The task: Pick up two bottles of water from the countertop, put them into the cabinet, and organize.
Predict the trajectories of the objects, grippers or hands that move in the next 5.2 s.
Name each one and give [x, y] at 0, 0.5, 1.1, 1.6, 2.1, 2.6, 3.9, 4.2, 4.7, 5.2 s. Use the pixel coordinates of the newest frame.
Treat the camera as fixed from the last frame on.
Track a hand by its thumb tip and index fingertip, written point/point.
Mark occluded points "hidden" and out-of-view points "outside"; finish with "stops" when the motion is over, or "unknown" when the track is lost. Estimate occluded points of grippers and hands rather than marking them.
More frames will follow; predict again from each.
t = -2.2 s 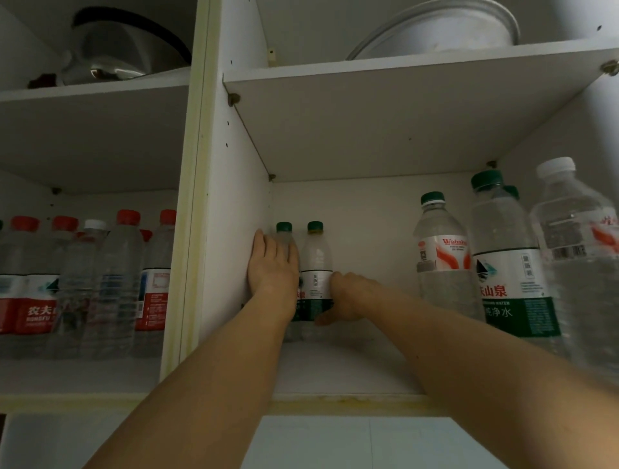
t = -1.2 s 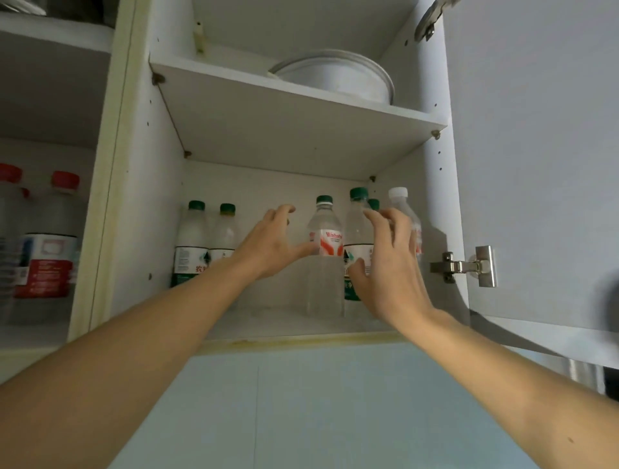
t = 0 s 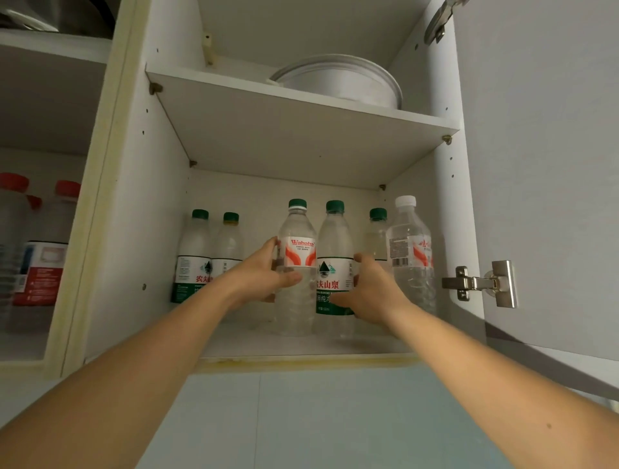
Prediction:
green-capped, red-label Wahaha bottle: [296, 268] [281, 266] [268, 269] [264, 270] [258, 270] [257, 269] [265, 252] stops
green-capped, green-label water bottle: [335, 271] [310, 270] [291, 270] [289, 271] [284, 270] [285, 270] [287, 248] stops
green-capped, green-label water bottle: [377, 244] [377, 244] [377, 244] [377, 244] [377, 244] [377, 244] [377, 244] [377, 268] [367, 272] [344, 273]
white-capped, red-label bottle with barcode: [411, 259] [411, 259] [411, 259] [411, 259] [411, 259] [411, 259] [403, 264] [405, 266] [399, 272] [375, 273]
left hand: [302, 277]/[292, 243] [284, 279]/[277, 243] [267, 280]/[280, 223] [268, 284]/[271, 228] [260, 287]/[264, 228] [254, 297]/[262, 228] [363, 246]/[343, 218] [384, 245]/[364, 224] [371, 260]/[354, 227] [356, 265]/[334, 210]
right hand: [331, 298]/[348, 265] [311, 297]/[315, 272] [289, 297]/[296, 276] [287, 295]/[295, 273] [280, 293]/[293, 270] [282, 299]/[294, 268] [386, 281]/[414, 217] [387, 284]/[419, 235] [379, 288]/[405, 244] [362, 296]/[379, 257]

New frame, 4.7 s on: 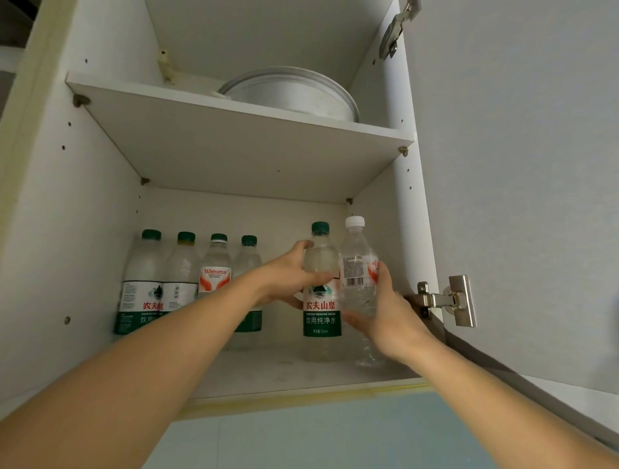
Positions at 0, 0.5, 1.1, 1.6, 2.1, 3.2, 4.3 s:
green-capped, green-label water bottle: [322, 292] [301, 293] [292, 293] [284, 294] stops
white-capped, red-label bottle with barcode: [360, 290] [340, 292] [324, 291] [318, 293] [314, 293] [309, 292] [309, 284]
left hand: [331, 278]/[316, 243] [318, 283]/[294, 226] [310, 313]/[301, 240] [299, 314]/[293, 243] [290, 319]/[294, 250] [278, 318]/[281, 251] [269, 302]/[266, 259]
right hand: [338, 309]/[367, 260] [323, 318]/[344, 274] [316, 322]/[323, 295] [311, 319]/[322, 291] [308, 318]/[314, 295] [307, 327]/[316, 295] [299, 303]/[308, 294]

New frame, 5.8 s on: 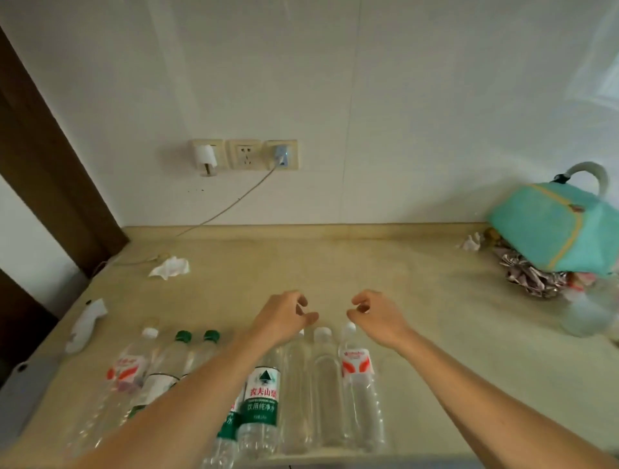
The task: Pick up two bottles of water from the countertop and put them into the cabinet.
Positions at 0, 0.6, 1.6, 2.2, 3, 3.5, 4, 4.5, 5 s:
clear unlabeled wide-neck bottle: [329, 389] [325, 394] [333, 308] [328, 313] [360, 52] hidden outside outside outside
white-capped, red-label Wahaha bottle: [361, 387] [360, 391] [373, 299] [370, 304] [455, 46] hidden outside outside outside
left hand: [319, 313]/[306, 305] [335, 327]/[326, 324] [344, 300]/[337, 276] [339, 334]/[321, 300] [370, 108]/[343, 36] unknown
right hand: [348, 312]/[351, 303] [344, 328]/[348, 328] [366, 292]/[376, 265] [361, 331]/[369, 303] [398, 138]/[443, 79] unknown

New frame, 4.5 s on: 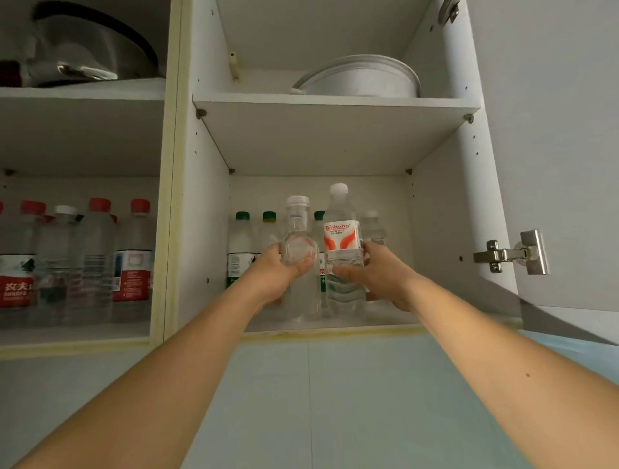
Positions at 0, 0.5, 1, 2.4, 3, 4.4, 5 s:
clear unlabeled wide-neck bottle: [300, 259] [301, 258] [302, 238] stops
left hand: [315, 254]/[303, 245] [307, 258]/[291, 248] [208, 419]/[212, 388] outside outside outside outside
right hand: [332, 268]/[332, 253] [329, 273]/[335, 258] [285, 452]/[272, 435] outside outside outside outside

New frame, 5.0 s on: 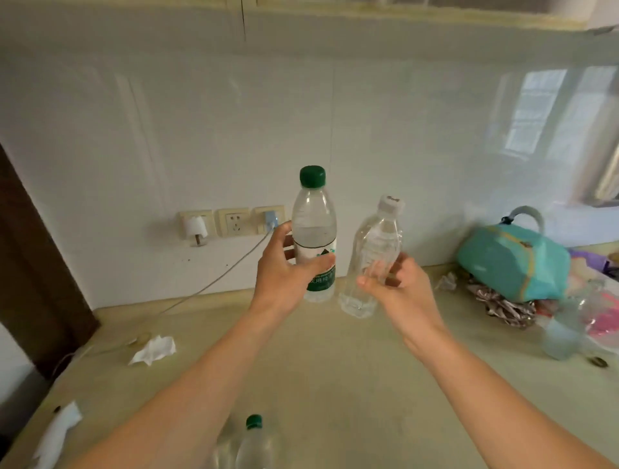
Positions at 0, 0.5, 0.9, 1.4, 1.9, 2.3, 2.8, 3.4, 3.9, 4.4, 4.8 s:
green-capped, green-label water bottle: [314, 235] outside outside outside outside outside outside stops
clear unlabeled white-capped bottle: [371, 258] outside outside outside outside outside outside stops
green-capped, green-label water bottle: [212, 452] [212, 452] [212, 452] [212, 452] [212, 452] [212, 452] [212, 452] [212, 452] outside outside [236, 392]
green-capped, green-label water bottle: [253, 447] [253, 447] [253, 447] [253, 447] [253, 447] [253, 447] [253, 447] [253, 447] outside [257, 467] [266, 385]
left hand: [334, 257]/[306, 226] outside outside outside outside outside outside [235, 300]/[239, 311] [229, 414]/[218, 397] [230, 385]/[222, 372] [241, 347]/[234, 327]
right hand: [356, 281]/[373, 262] [507, 18]/outside outside outside outside outside outside [294, 282]/[292, 287] [249, 413]/[264, 400] [256, 393]/[263, 389] [271, 359]/[280, 338]

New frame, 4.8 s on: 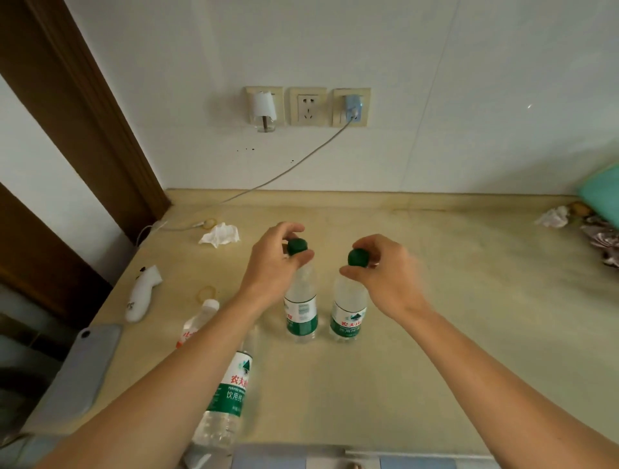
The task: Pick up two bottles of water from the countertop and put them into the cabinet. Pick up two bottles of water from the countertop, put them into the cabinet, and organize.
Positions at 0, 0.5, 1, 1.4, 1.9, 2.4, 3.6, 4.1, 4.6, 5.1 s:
green-capped, green-label water bottle: [300, 293] [317, 289] [319, 283] [336, 193] hidden hidden hidden hidden hidden hidden
green-capped, green-label water bottle: [350, 296] [355, 288] [356, 280] [409, 209] hidden hidden hidden hidden hidden hidden
left hand: [310, 251]/[304, 228] [336, 269]/[319, 234] [337, 308]/[316, 277] [358, 230]/[334, 197] unknown
right hand: [343, 269]/[354, 249] [345, 281]/[368, 250] [339, 307]/[358, 280] [374, 243]/[406, 211] unknown

